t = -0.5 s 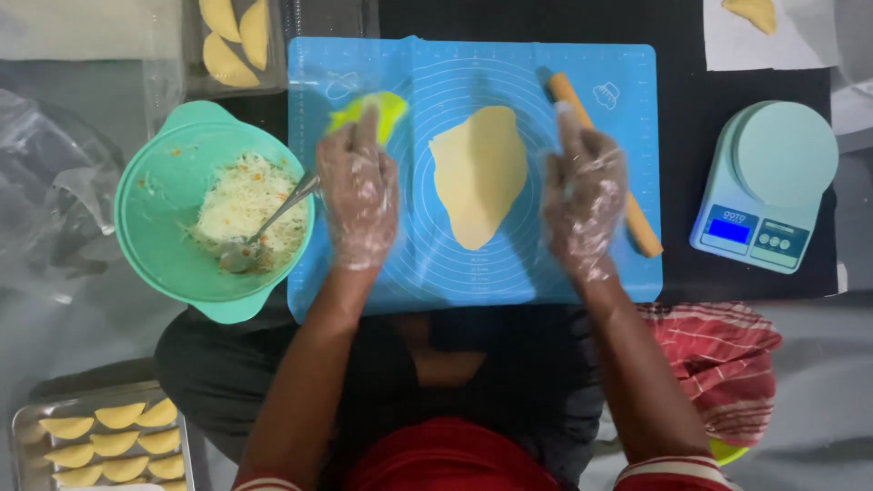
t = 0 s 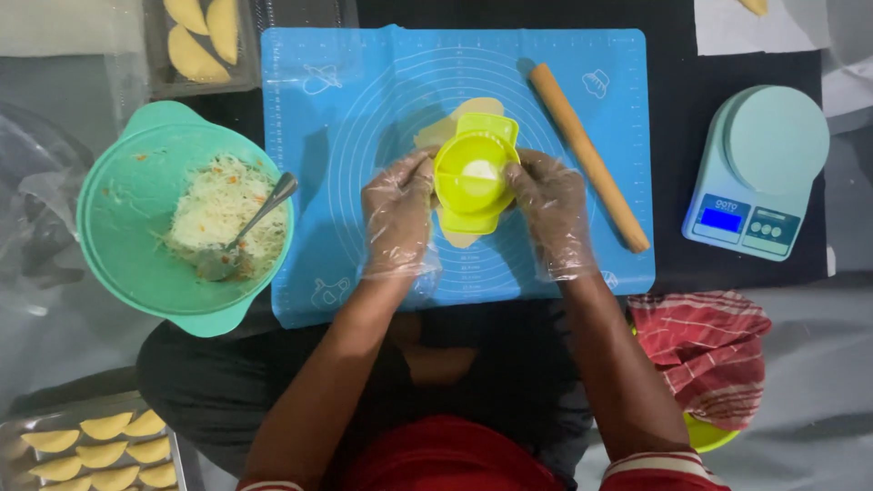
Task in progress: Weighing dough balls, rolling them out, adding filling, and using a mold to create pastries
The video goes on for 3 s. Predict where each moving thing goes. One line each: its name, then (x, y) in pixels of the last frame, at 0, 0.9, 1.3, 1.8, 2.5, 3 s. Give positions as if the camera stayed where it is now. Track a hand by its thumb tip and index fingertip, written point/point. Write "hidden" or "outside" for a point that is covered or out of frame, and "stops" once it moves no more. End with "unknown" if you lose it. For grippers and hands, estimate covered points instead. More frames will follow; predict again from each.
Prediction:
yellow-green plastic pastry mold: (475, 173) (484, 214) (478, 190) (474, 174) (473, 174) (475, 180)
left hand: (430, 163)/(433, 149) (441, 217)/(441, 198) (432, 185)/(428, 166) (430, 168)/(426, 157) (428, 169)/(420, 156) (428, 181)/(422, 161)
right hand: (511, 164)/(509, 152) (503, 200)/(517, 187) (513, 176)/(515, 155) (517, 151)/(514, 136) (510, 152)/(515, 139) (518, 155)/(520, 144)

